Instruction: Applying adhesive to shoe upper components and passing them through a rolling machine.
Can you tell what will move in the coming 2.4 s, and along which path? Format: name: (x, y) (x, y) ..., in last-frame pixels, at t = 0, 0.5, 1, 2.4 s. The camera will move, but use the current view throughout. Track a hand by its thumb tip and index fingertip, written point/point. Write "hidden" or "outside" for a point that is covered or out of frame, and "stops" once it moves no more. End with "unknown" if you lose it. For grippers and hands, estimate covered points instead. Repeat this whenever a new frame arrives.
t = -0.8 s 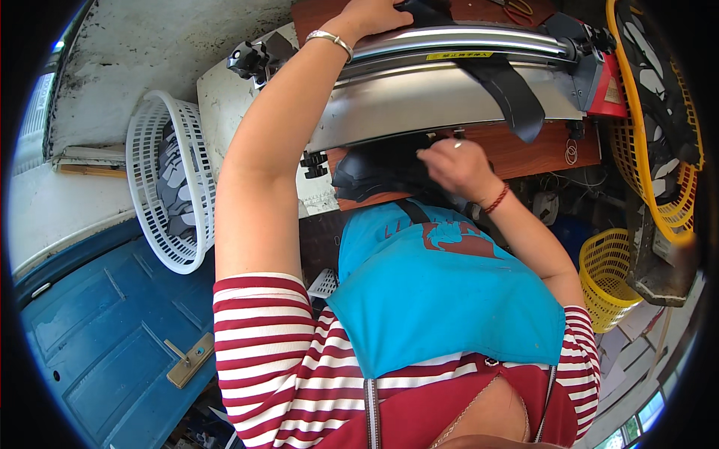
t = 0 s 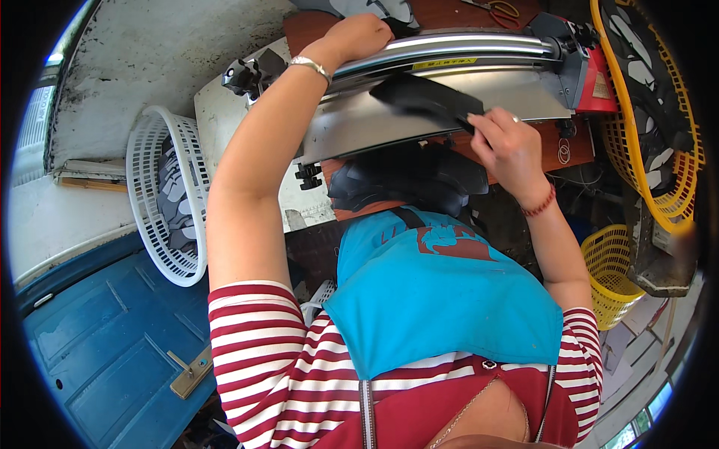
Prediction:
black curved shoe upper piece: (427, 99) (473, 53) (402, 3) hidden
black curved shoe upper piece: hidden hidden (441, 111) (415, 25)
left hand: (382, 32)/(384, 33) (382, 1)/(377, 0) (378, 12)/(379, 8) (414, 40)/(409, 38)
right hand: (480, 132)/(475, 120) (421, 175)/(417, 162) (489, 148)/(485, 135) (482, 110)/(476, 102)

